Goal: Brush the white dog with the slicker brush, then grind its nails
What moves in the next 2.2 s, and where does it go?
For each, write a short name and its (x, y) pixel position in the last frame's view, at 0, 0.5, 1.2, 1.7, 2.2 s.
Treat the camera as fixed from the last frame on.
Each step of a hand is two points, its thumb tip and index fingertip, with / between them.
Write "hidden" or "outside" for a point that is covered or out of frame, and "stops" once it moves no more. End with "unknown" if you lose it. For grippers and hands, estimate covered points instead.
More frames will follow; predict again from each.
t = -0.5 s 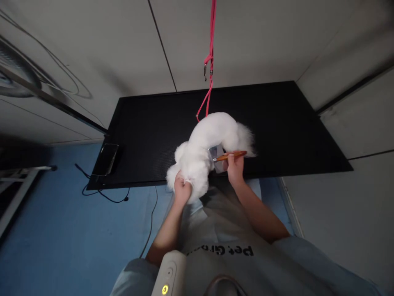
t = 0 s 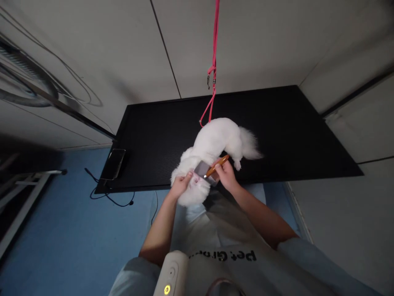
slicker brush with wooden handle: (211, 171) (211, 174) (222, 166) (208, 186) (208, 187)
left hand: (193, 172)/(190, 184) (195, 172)/(189, 182) (193, 185)/(194, 183) unknown
right hand: (217, 163)/(218, 163) (219, 165)/(218, 165) (228, 164)/(228, 164) (217, 175)/(218, 176) (220, 175)/(220, 176)

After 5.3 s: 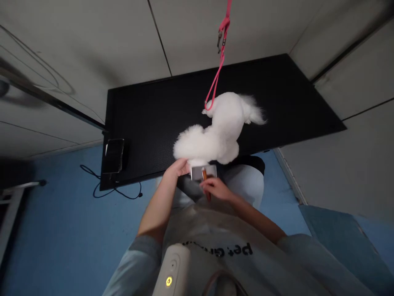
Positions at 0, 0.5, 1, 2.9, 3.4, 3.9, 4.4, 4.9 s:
slicker brush with wooden handle: (204, 176) (198, 186) (203, 168) (198, 190) (200, 181) (200, 171) (201, 188) (202, 191)
right hand: (202, 191)/(199, 193) (199, 190)/(196, 192) (199, 188)/(196, 189) (197, 198)/(194, 200) (197, 192)/(193, 194) (200, 187)/(197, 189) (203, 195)/(200, 197) (206, 202)/(202, 205)

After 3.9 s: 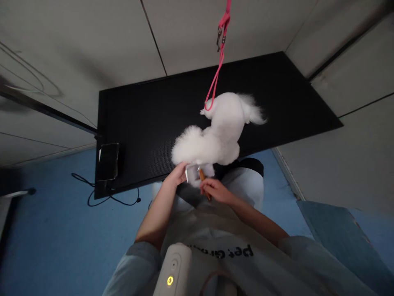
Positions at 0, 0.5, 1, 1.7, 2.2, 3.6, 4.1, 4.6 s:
slicker brush with wooden handle: (202, 176) (203, 194) (204, 197) (195, 172) (190, 186) (195, 169) (186, 198) (195, 167)
left hand: (193, 164)/(199, 163) (195, 163)/(200, 162) (202, 166)/(199, 170) (190, 148)/(189, 151) (191, 153)/(191, 155) unknown
right hand: (202, 193)/(200, 195) (205, 201)/(202, 203) (209, 209)/(205, 211) (190, 186)/(188, 186) (187, 191)/(188, 190) (192, 187)/(193, 184) (186, 199)/(183, 194) (188, 191)/(187, 188)

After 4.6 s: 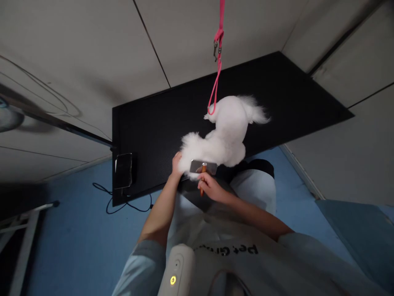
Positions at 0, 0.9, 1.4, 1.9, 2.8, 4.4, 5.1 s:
slicker brush with wooden handle: (203, 170) (201, 200) (208, 172) (207, 199) (209, 207) (245, 179) (284, 188)
fluffy white dog: (226, 133) (227, 140) (227, 136) (227, 139) (226, 144) hidden (229, 140)
left hand: (188, 159)/(187, 161) (202, 154)/(202, 153) (201, 154)/(202, 154) (203, 157)/(202, 157) (208, 163)/(209, 168) unknown
right hand: (199, 194)/(197, 191) (205, 204)/(201, 201) (205, 200)/(202, 198) (212, 218)/(205, 218) (215, 227)/(211, 227) (263, 171)/(262, 172) (284, 186)/(281, 186)

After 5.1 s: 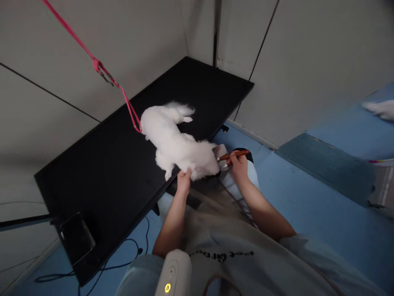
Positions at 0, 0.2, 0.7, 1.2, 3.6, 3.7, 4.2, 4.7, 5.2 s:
slicker brush with wooden handle: (225, 157) (204, 172) (222, 147) (205, 160) (217, 147) (207, 159) (212, 156) (200, 164) (205, 158)
fluffy white dog: (170, 141) (167, 142) (169, 139) hidden (165, 141) (165, 140) (166, 142) (161, 141) (161, 138)
right hand: (224, 156)/(224, 157) (217, 158)/(218, 159) (217, 147)/(219, 148) (210, 149)/(213, 150) (217, 147)/(218, 147) (210, 151)/(212, 151) (210, 151)/(212, 153) (204, 153)/(207, 155) (209, 146)/(211, 148)

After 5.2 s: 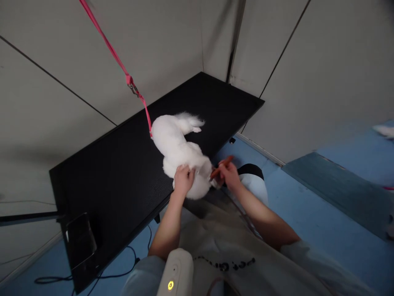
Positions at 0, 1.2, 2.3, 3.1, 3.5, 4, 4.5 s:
slicker brush with wooden handle: (216, 172) (210, 176) (219, 172) (236, 163) (224, 173) (226, 160) (211, 168)
left hand: (195, 170)/(192, 175) (187, 174)/(188, 184) (187, 174)/(190, 182) (188, 177)/(190, 183) (201, 178)/(200, 178) stops
right hand: (221, 160)/(222, 162) (214, 168)/(216, 167) (225, 168)/(225, 168) (237, 167)/(238, 168) (229, 167)/(229, 168) (227, 158)/(228, 159) (213, 161)/(215, 160)

